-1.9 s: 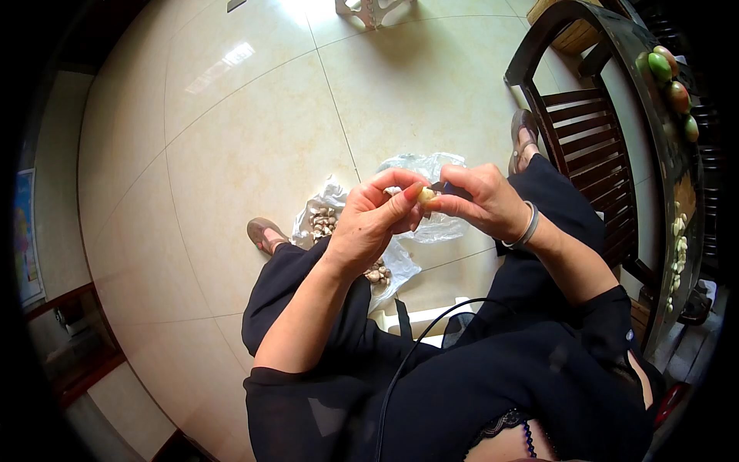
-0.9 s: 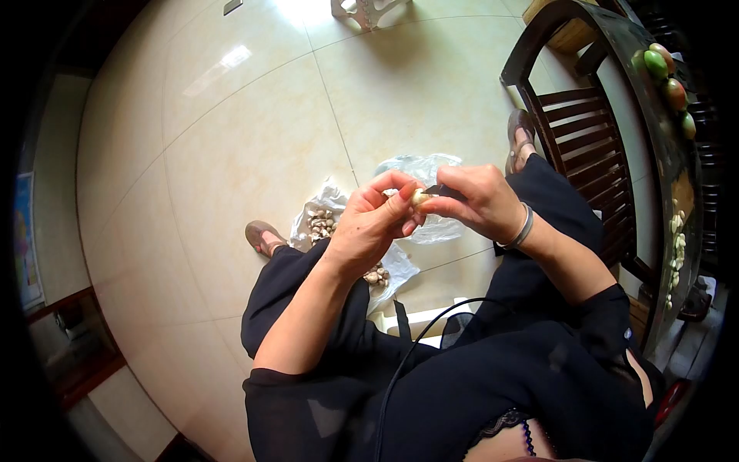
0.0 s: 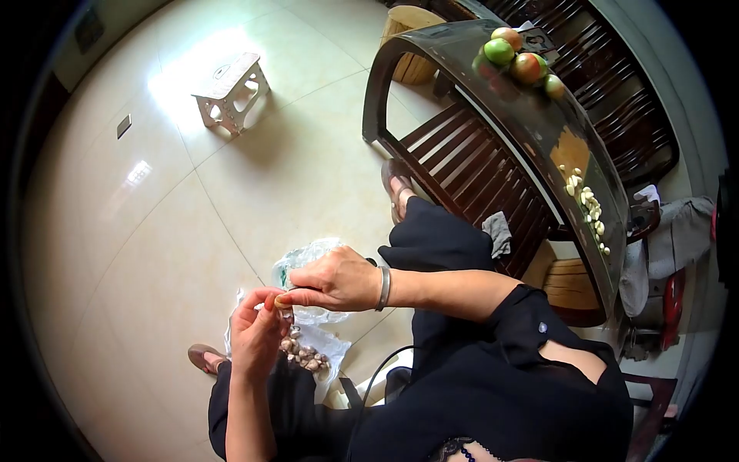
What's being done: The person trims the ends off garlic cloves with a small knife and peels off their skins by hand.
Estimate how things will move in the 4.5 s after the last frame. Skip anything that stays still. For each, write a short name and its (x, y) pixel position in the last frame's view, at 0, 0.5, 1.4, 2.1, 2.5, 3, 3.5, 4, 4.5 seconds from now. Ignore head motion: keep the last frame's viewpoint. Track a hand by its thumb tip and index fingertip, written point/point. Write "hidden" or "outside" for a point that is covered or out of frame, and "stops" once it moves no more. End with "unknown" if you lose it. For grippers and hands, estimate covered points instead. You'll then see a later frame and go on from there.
garlic clove: (283, 307) (277, 297) (273, 300) (274, 297) (280, 296) (282, 292) (275, 291) (280, 293) (281, 296)
small black-handled knife: (296, 289) (292, 288) (300, 286) (299, 282) (300, 275) (304, 270) (307, 266) (303, 270) (305, 278)
right hand: (290, 303)/(315, 289) (290, 309)/(316, 293) (291, 305)/(308, 285) (291, 308)/(307, 284) (288, 299)/(295, 289) (291, 292)/(292, 287) (293, 286)/(293, 282) (292, 292)/(289, 290) (291, 296)/(291, 283)

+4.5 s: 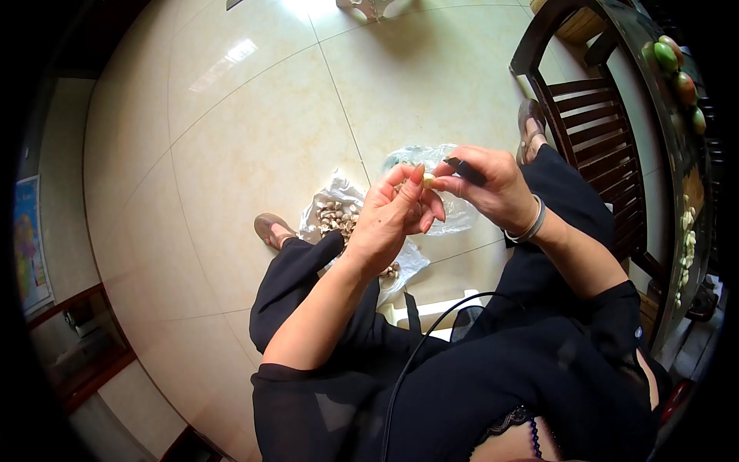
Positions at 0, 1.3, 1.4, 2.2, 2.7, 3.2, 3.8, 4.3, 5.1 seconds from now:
small black-handled knife: (465, 170) (442, 174) (444, 170) (460, 165) (442, 178) (450, 165) (463, 161) (466, 170) (467, 170)
left hand: (418, 171)/(434, 181) (420, 175)/(419, 175) (419, 173)/(420, 173) (414, 173)/(416, 169) (419, 178)/(414, 176) (422, 180)/(418, 175) (405, 173)/(411, 169) (412, 177)/(415, 174) (414, 181)/(421, 169)

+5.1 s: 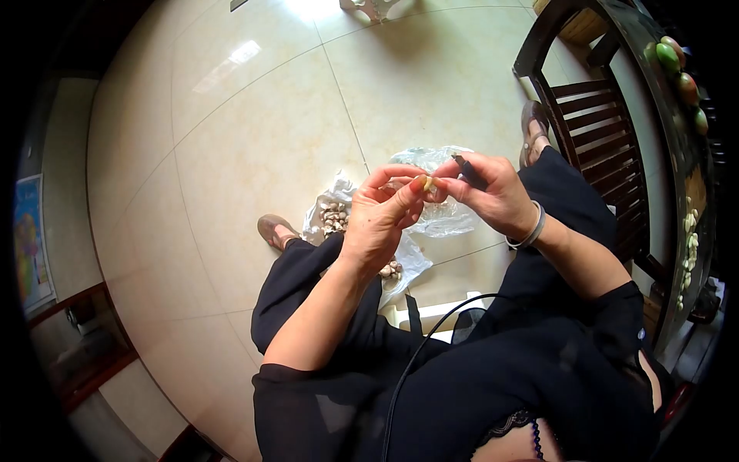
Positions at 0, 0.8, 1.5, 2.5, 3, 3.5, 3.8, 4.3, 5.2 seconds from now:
small black-handled knife: (469, 172) (450, 184) (450, 187) (449, 190) (450, 191) (450, 189) (464, 178) (469, 169) (471, 169)
right hand: (442, 185)/(440, 179) (440, 201)/(453, 181) (437, 206)/(463, 184) (438, 201)/(464, 185) (439, 202)/(465, 191) (437, 201)/(466, 190) (436, 203)/(447, 185) (443, 184)/(435, 179) (444, 187)/(441, 177)

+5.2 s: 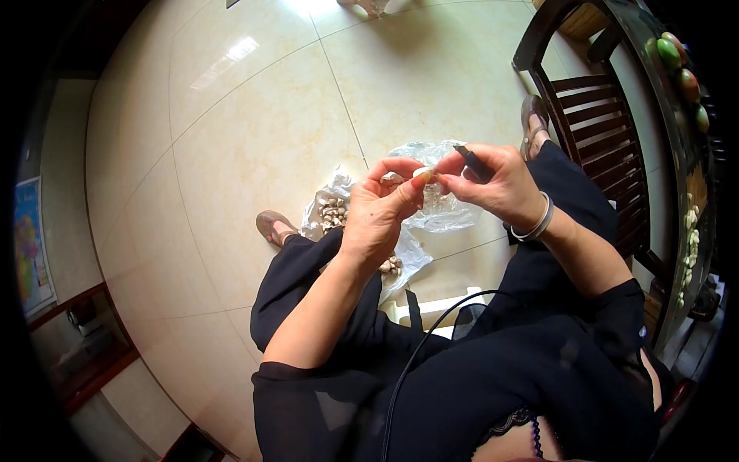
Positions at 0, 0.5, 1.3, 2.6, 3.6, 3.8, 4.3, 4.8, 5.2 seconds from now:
small black-handled knife: (472, 163) (470, 168) (473, 162) (467, 167) (455, 188) (453, 190) (471, 167) (471, 161) (456, 173)
left hand: (421, 175)/(417, 165) (429, 185)/(420, 172) (407, 166)/(430, 168) (421, 176)/(437, 184) (420, 178)/(425, 177) (425, 179)/(423, 183) (411, 169)/(432, 175) (415, 171)/(436, 159) (407, 170)/(426, 160)
right hand: (445, 181)/(442, 171) (447, 182)/(445, 174) (447, 172)/(453, 166) (446, 187)/(440, 173) (453, 190)/(441, 177) (453, 192)/(443, 179) (448, 178)/(452, 165) (440, 184)/(441, 171) (431, 192)/(441, 167)

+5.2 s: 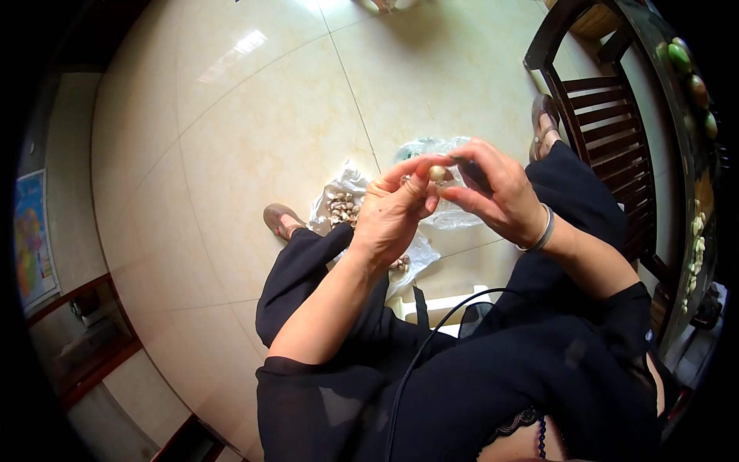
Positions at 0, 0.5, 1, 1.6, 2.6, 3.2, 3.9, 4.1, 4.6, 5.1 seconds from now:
small black-handled knife: (472, 172) (477, 178) (462, 168) (463, 181) (461, 191) (465, 175) (458, 181) (459, 183) (457, 190) (462, 182)
left hand: (423, 167)/(441, 157) (425, 169)/(450, 175) (419, 169)/(444, 172) (426, 178)/(442, 184) (421, 174)/(444, 177) (422, 171)/(438, 162) (427, 186)/(437, 176) (427, 186)/(437, 176) (420, 172)/(432, 174) (424, 176)/(434, 176)
right hand: (446, 190)/(457, 165) (447, 201)/(449, 173) (460, 180)/(460, 168) (452, 198)/(467, 181) (449, 205)/(470, 190) (452, 192)/(465, 173) (450, 195)/(469, 183) (450, 198)/(469, 185) (450, 201)/(473, 189) (447, 200)/(471, 182)

